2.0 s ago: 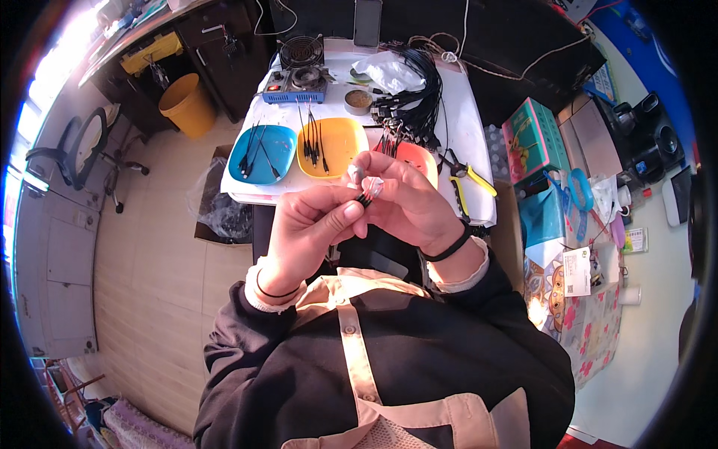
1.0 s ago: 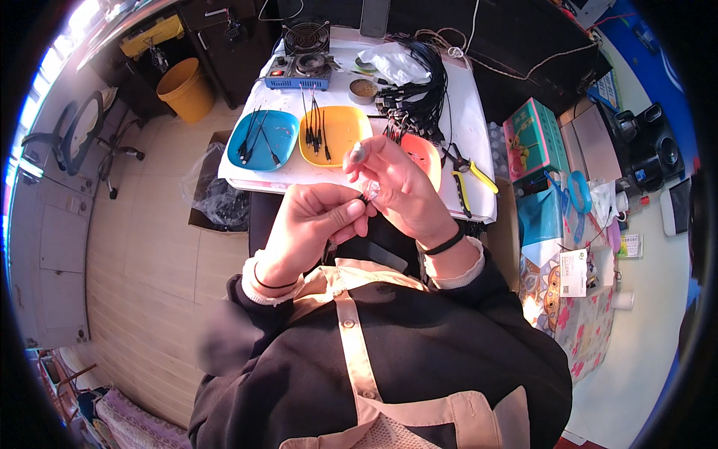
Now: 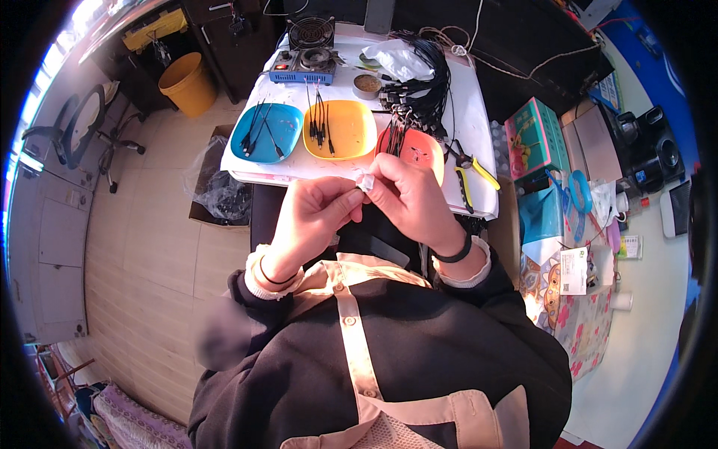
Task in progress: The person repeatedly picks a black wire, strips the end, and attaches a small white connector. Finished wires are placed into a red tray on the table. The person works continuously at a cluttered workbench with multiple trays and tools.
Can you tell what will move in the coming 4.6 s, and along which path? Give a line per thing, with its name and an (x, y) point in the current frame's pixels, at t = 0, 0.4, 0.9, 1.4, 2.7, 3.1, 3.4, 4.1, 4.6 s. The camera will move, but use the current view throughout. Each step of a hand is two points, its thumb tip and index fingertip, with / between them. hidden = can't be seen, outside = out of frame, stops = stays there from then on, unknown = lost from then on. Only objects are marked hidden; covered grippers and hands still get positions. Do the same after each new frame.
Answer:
black multi-head cable bundle: (360, 191) (360, 207) (370, 201) (364, 207) (364, 224) (347, 226) (357, 237) (362, 223) (367, 231)
left hand: (362, 194)/(368, 198) (357, 212)/(363, 220) (364, 208)/(366, 205) (357, 214)/(359, 208) (358, 229)/(367, 226) (343, 225)/(349, 224) (347, 236)/(356, 235) (358, 226)/(364, 219) (356, 231)/(367, 228)
right hand: (367, 180)/(376, 187) (397, 207)/(399, 190) (388, 204)/(391, 196) (383, 211)/(389, 195) (383, 226)/(380, 214) (401, 213)/(399, 193) (379, 239)/(374, 226) (381, 221)/(384, 210) (381, 232)/(385, 218)

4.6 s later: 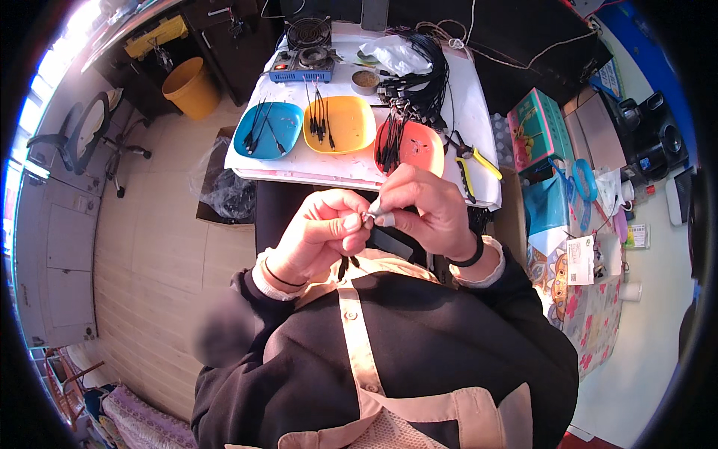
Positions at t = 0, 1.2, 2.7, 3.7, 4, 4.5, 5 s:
black multi-head cable bundle: (365, 219) (345, 68) (310, 94) (284, 84) (302, 102) (541, 221) hidden
left hand: (353, 219)/(365, 217) (343, 75)/(344, 73) (326, 63)/(325, 60) (301, 56)/(303, 54) (324, 67)/(321, 66) (342, 112)/(347, 87) (281, 167)/(287, 161)
right hand: (378, 220)/(382, 205) (393, 162)/(386, 161) (390, 191)/(383, 181) (390, 189)/(383, 181) (366, 153)/(364, 136) (571, 185)/(548, 181) (491, 202)/(491, 207)

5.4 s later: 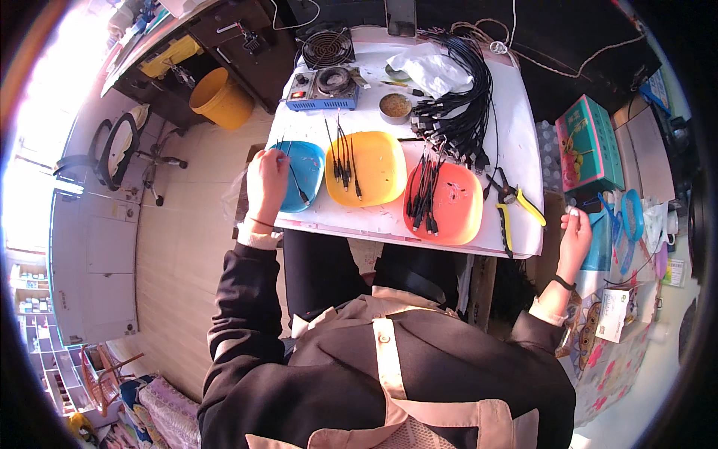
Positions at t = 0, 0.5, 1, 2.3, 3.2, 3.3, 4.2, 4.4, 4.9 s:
short black connector wire: (280, 163) (278, 177) (292, 226) (365, 284) (360, 305) (361, 306) (374, 240) (372, 239) (381, 267)
short black connector wire: (355, 171) (355, 171) (360, 163) (370, 275) (361, 292) (362, 293) (379, 232) (377, 229) (381, 267)
short black connector wire: hidden hidden hidden hidden hidden hidden (433, 200) (434, 204) (395, 251)
left hand: (285, 158)/(281, 160) (269, 154)/(276, 151) (285, 198)/(294, 196) (369, 265)/(374, 253) (354, 286)/(366, 285) (355, 287)/(365, 284) (377, 233)/(384, 231) (374, 231)/(381, 229) (384, 234)/(396, 230)
right hand: (573, 211)/(569, 208) (363, 146)/(374, 158) (356, 132)/(365, 136) (381, 256)/(392, 252) (380, 278)/(368, 264) (381, 278)/(368, 265) (434, 182)/(443, 187) (432, 183)/(442, 191) (400, 260)/(399, 251)

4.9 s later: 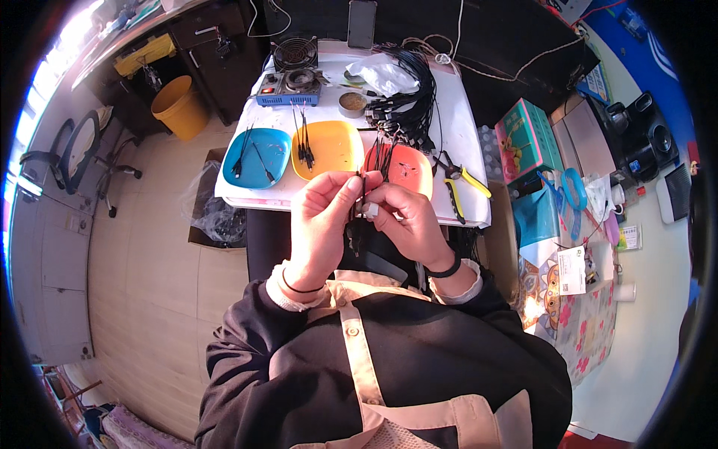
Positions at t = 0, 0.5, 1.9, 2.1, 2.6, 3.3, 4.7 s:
short black connector wire: (352, 213) (368, 202) (347, 216) (344, 210) (316, 130) hidden hidden
short black connector wire: (355, 208) (370, 194) hidden hidden hidden hidden hidden
long black USB cable: (439, 121) (439, 121) (453, 117) (472, 117) (338, 200) (365, 212) (356, 216)
left hand: (354, 181)/(364, 179) (368, 198)/(372, 190) (352, 194)/(362, 197) (347, 184)/(359, 188) (315, 98)/(333, 101) (341, 256)/(348, 265) (344, 211)/(361, 211)
right hand: (368, 210)/(366, 204) (396, 193)/(397, 185) (445, 116)/(454, 125) (469, 106)/(470, 117) (352, 243)/(358, 233) (387, 181)/(373, 168) (366, 208)/(368, 196)

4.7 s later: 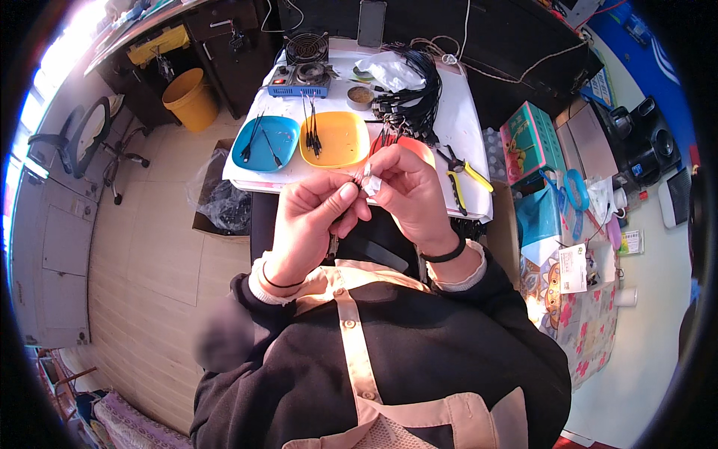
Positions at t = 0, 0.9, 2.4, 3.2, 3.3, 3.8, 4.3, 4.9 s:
long black USB cable: (359, 186) (367, 203) (357, 207) (367, 216) (363, 212) (367, 219) (363, 223) (345, 238)
left hand: (348, 186)/(364, 187) (357, 210)/(371, 203) (352, 210)/(361, 215) (347, 230)/(361, 208) (352, 223)/(358, 208) (355, 239)/(361, 216) (351, 231)/(359, 225) (346, 242)/(352, 239)
right hand: (369, 184)/(371, 174) (380, 193)/(367, 187) (397, 175)/(399, 172) (379, 210)/(373, 210) (383, 212)/(382, 199) (377, 217)/(372, 224) (374, 229)/(376, 216) (393, 219)/(392, 206)

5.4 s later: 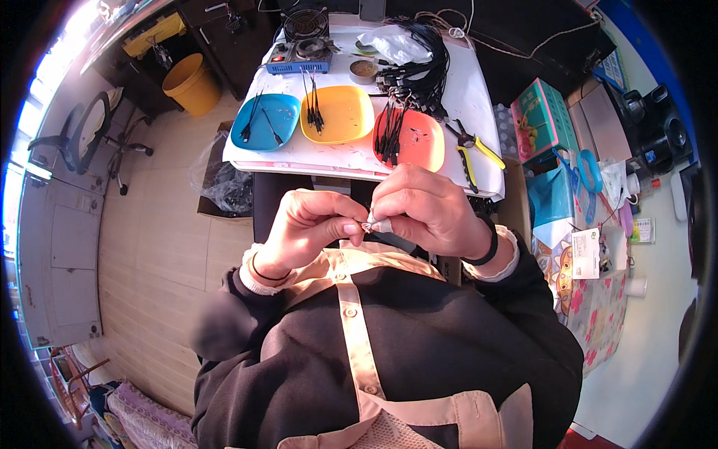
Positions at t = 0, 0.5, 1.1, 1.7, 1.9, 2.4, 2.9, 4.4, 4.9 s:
long black USB cable: (365, 227) (361, 214) (361, 215) (351, 167) (346, 146) (299, 57) (334, 97) (278, 79) (275, 75)
left hand: (357, 227)/(364, 224) (350, 212)/(356, 209) (357, 218)/(364, 213) (343, 176)/(355, 167) (336, 153)/(347, 146) (314, 53)/(316, 52) (360, 76)/(355, 77) (296, 58)/(296, 57) (301, 49)/(300, 47)
right hand: (380, 226)/(381, 214) (379, 214)/(374, 198) (384, 214)/(382, 200) (361, 160)/(363, 158) (356, 146)/(353, 134) (398, 88)/(392, 96) (399, 113)/(397, 118) (386, 134)/(386, 131) (383, 129)/(382, 131)

